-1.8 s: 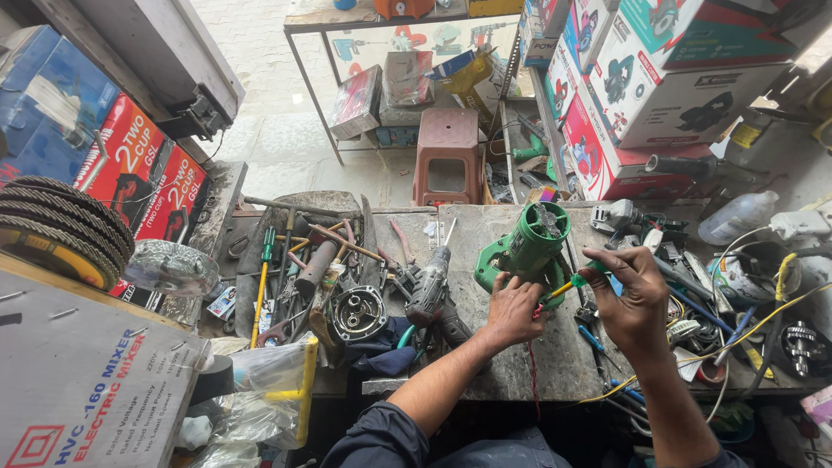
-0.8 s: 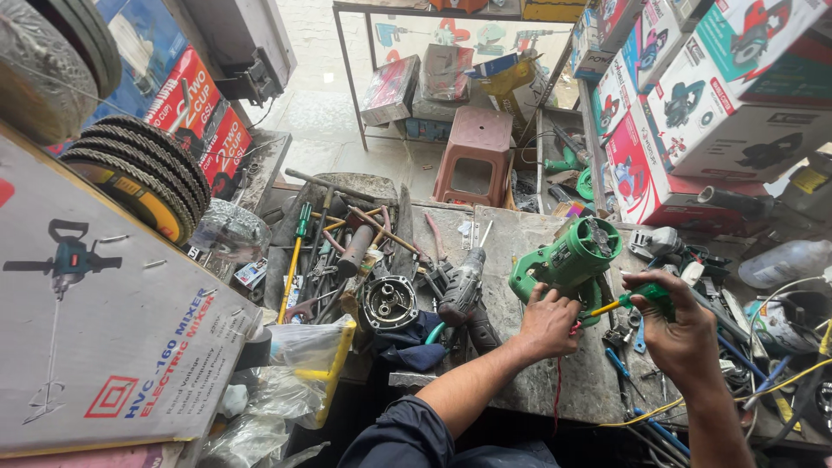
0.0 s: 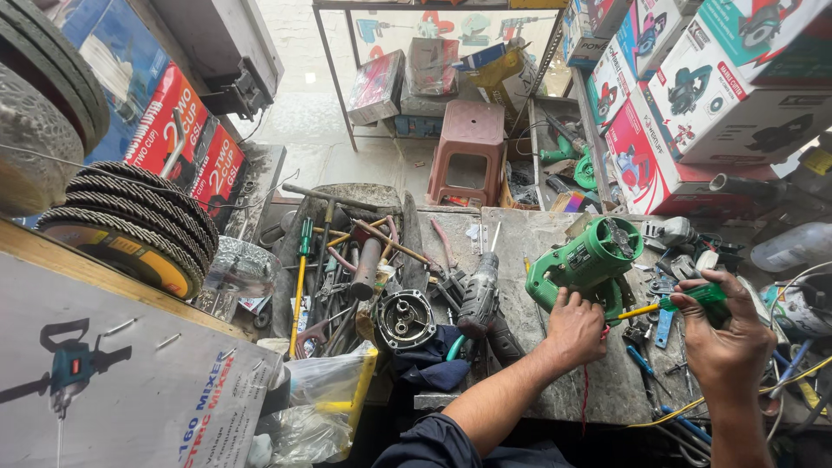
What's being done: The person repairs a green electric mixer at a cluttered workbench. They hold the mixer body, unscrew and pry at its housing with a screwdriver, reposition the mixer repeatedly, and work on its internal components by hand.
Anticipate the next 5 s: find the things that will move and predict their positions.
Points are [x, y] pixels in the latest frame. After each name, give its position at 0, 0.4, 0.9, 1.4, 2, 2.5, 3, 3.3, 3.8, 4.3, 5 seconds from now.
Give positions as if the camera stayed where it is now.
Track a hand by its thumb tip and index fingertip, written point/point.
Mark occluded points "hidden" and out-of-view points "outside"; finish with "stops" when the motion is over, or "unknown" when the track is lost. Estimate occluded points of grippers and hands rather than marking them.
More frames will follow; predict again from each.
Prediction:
right hand: [683, 296]/[701, 274] [675, 293]/[703, 274] [678, 297]/[718, 280] [673, 311]/[692, 278] [654, 308]/[696, 274] [659, 300]/[701, 279] [665, 300]/[709, 277] [649, 302]/[685, 269] [663, 301]/[697, 276] [663, 303]/[688, 269] [650, 309]/[682, 287]

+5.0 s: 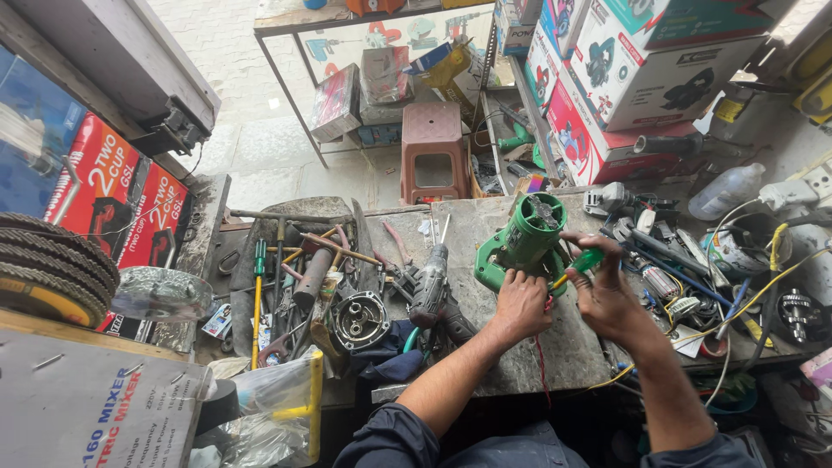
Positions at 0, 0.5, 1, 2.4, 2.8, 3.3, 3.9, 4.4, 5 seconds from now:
green electric mixer body: [524, 242] [525, 241] [524, 244] [522, 248] [522, 253] [524, 256] stops
green-handled screwdriver with yellow shaft: [572, 272] [578, 271] [581, 270] [584, 275] [586, 274] [597, 265] [597, 250] [530, 249] [533, 248]
left hand: [547, 308]/[536, 292] [545, 313]/[536, 292] [558, 309]/[540, 292] [545, 319]/[538, 289] [548, 311]/[541, 292] [555, 309]/[549, 289] [494, 276]/[479, 263] [497, 278]/[489, 266] [498, 279]/[490, 265]
right hand: [570, 271]/[584, 245] [579, 266]/[600, 240] [580, 264]/[606, 237] [646, 218]/[616, 244] [643, 221]/[614, 247] [628, 224]/[619, 238] [610, 251]/[634, 236] [534, 247]/[550, 214] [535, 242]/[554, 210]

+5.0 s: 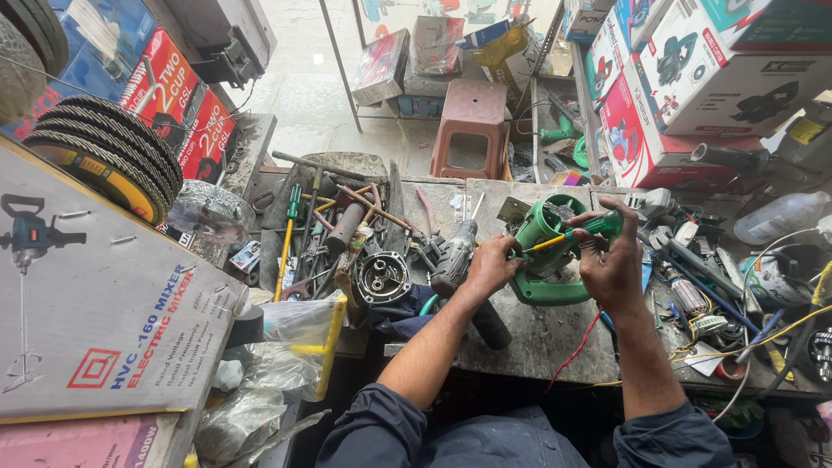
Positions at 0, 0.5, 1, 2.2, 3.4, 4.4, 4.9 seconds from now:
green-handled screwdriver with yellow shaft: [571, 235] [573, 235] [570, 236] [555, 228] [548, 225] stops
right hand: [575, 230]/[602, 200] [578, 231]/[607, 200] [575, 232]/[604, 203] [571, 201]/[578, 181] [568, 204]/[560, 183] [559, 206]/[565, 180] [564, 201]/[558, 182]

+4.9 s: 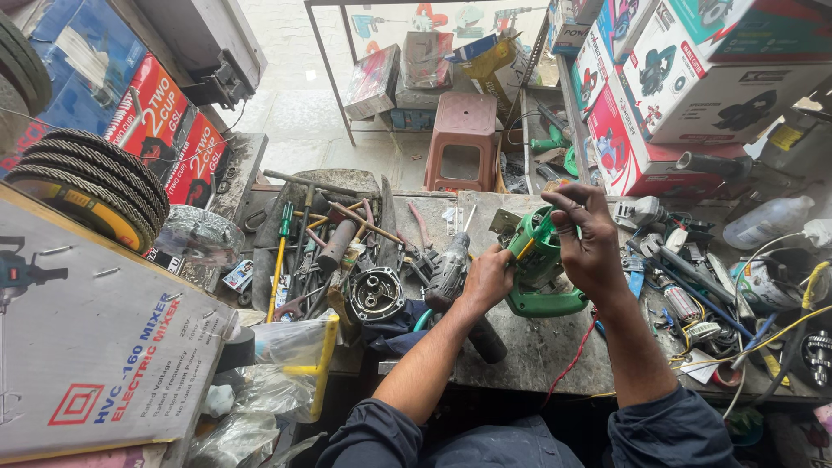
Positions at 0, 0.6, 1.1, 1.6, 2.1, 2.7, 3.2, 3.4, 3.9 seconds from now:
green electric mixer body: [539, 259] [538, 259] [539, 260] [539, 260] [539, 259] [539, 259] [543, 280] [547, 263] [552, 260]
green-handled screwdriver with yellow shaft: [536, 239] [534, 239] [536, 241] [535, 241] [536, 241] [536, 241] [551, 226] [528, 187] [544, 177]
left hand: [513, 269]/[509, 262] [513, 268]/[510, 261] [516, 277]/[512, 263] [517, 278]/[511, 261] [516, 278]/[511, 259] [515, 279]/[509, 263] [569, 217]/[573, 199] [549, 199]/[547, 205] [557, 202]/[557, 205]
right hand: [551, 214]/[545, 195] [539, 221]/[543, 197] [542, 221]/[546, 196] [545, 218]/[547, 194] [554, 219]/[548, 196] [545, 223]/[553, 194] [552, 218]/[573, 201] [538, 254]/[563, 234] [496, 302]/[523, 275]

